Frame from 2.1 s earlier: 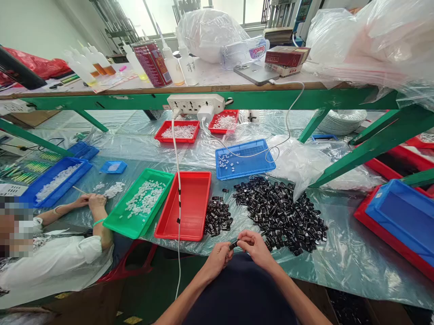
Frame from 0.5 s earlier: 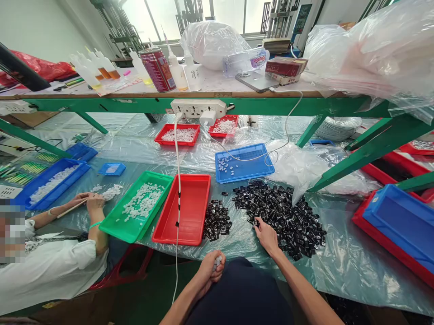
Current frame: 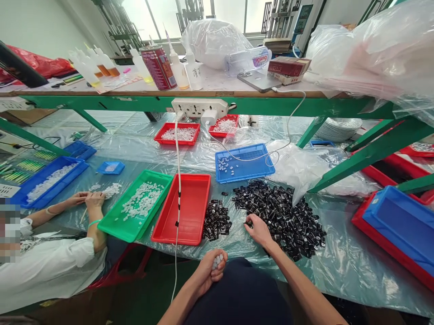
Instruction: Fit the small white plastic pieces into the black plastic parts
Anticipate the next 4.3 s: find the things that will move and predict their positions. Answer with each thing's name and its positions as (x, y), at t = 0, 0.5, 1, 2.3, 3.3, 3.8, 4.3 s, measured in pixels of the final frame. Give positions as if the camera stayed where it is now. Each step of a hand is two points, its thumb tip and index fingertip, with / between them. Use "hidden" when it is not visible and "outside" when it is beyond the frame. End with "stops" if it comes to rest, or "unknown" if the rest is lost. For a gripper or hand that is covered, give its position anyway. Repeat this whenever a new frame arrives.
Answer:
handful of small white plastic pieces: (217, 262) (224, 262) hidden (224, 264) (216, 262) (217, 264) (223, 253)
small black plastic part: (249, 222) (234, 253) (234, 255) (231, 257) hidden hidden hidden
small black plastic part: hidden hidden hidden hidden hidden (247, 221) (240, 232)
left hand: (224, 250)/(225, 259) (230, 247)/(228, 263) (230, 257)/(228, 272) (225, 253)/(227, 267) (218, 248)/(219, 262) (221, 253)/(222, 263) (228, 239)/(228, 254)
right hand: (247, 224)/(247, 223) (233, 257)/(229, 253) (234, 259)/(230, 259) (231, 260)/(228, 259) (248, 229)/(249, 222) (247, 224)/(248, 222) (238, 235)/(238, 234)

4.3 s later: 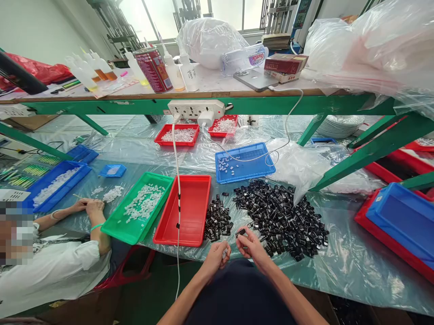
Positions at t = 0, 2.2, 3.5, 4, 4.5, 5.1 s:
small black plastic part: (241, 233) (231, 251) (236, 223) hidden hidden hidden
small black plastic part: hidden hidden hidden (251, 224) (244, 224) (233, 248)
left hand: (229, 241)/(229, 256) (228, 250)/(226, 260) unknown
right hand: (239, 236)/(239, 235) (230, 254)/(229, 251) (234, 231)/(234, 226) (255, 230)/(250, 223) (241, 226)/(239, 225) (235, 247)/(235, 247)

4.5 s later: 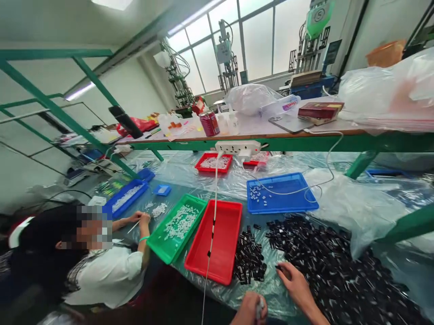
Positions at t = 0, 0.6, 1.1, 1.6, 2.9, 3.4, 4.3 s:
handful of small white plastic pieces: (258, 311) (260, 310) (261, 309) (259, 304) (258, 304) (256, 308) (264, 300)
small black plastic part: (282, 270) (270, 298) (266, 304) (263, 299) hidden hidden hidden
small black plastic part: hidden hidden hidden hidden hidden (293, 281) (282, 287)
left hand: (261, 286)/(261, 308) (265, 289)/(269, 310) (267, 297)/(267, 318) (261, 291)/(258, 308) (262, 286)/(260, 309) (259, 288)/(259, 312) (270, 285)/(270, 299)
right hand: (278, 272)/(276, 269) (273, 297)/(274, 298) (271, 305)/(269, 304) (268, 299)/(268, 299) (302, 288)/(294, 276) (296, 284)/(290, 279) (281, 290)/(277, 284)

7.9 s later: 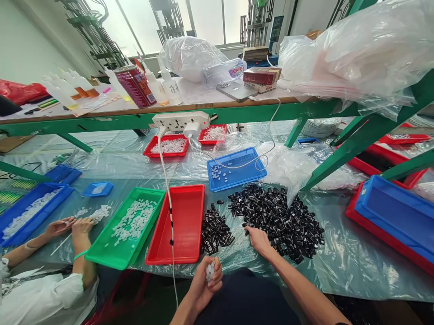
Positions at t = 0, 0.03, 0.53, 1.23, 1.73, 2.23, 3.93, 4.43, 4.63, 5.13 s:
handful of small white plastic pieces: (210, 272) (210, 271) (217, 267) hidden hidden hidden hidden hidden hidden (215, 263)
small black plastic part: (245, 227) (245, 226) (232, 241) (228, 261) (226, 258) (231, 251) (230, 252) (226, 258) (226, 260) (235, 250)
left hand: (216, 259)/(215, 270) (216, 258)/(216, 268) (221, 244)/(221, 263) (228, 260)/(223, 273) (223, 255)/(221, 269) unknown
right hand: (252, 234)/(246, 230) (251, 234)/(245, 231) (233, 243)/(234, 242) (231, 259)/(229, 258) (229, 257)/(227, 257) (229, 247)/(230, 249) (234, 255)/(231, 250) (230, 262)/(226, 257) (232, 263)/(228, 259) (235, 251)/(236, 249)

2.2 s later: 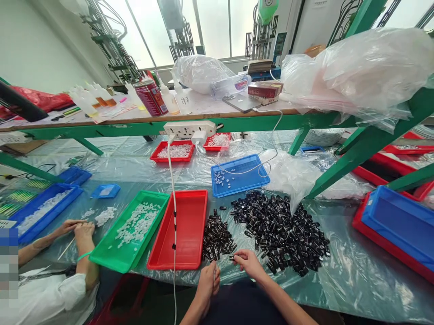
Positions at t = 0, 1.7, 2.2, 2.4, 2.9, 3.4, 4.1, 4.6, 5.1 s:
handful of small white plastic pieces: hidden hidden hidden hidden (213, 270) (213, 245) (219, 184) stops
small black plastic part: (233, 258) (232, 259) (227, 265) (228, 267) (237, 257) (240, 253) (248, 257) (249, 252) (227, 273)
right hand: (231, 254)/(232, 256) (235, 262)/(232, 257) (231, 268)/(228, 263) (233, 270)/(229, 266) (237, 257)/(238, 256) (241, 252)/(242, 253) (251, 256)/(249, 261) (252, 252)/(249, 254) (228, 274)/(225, 274)

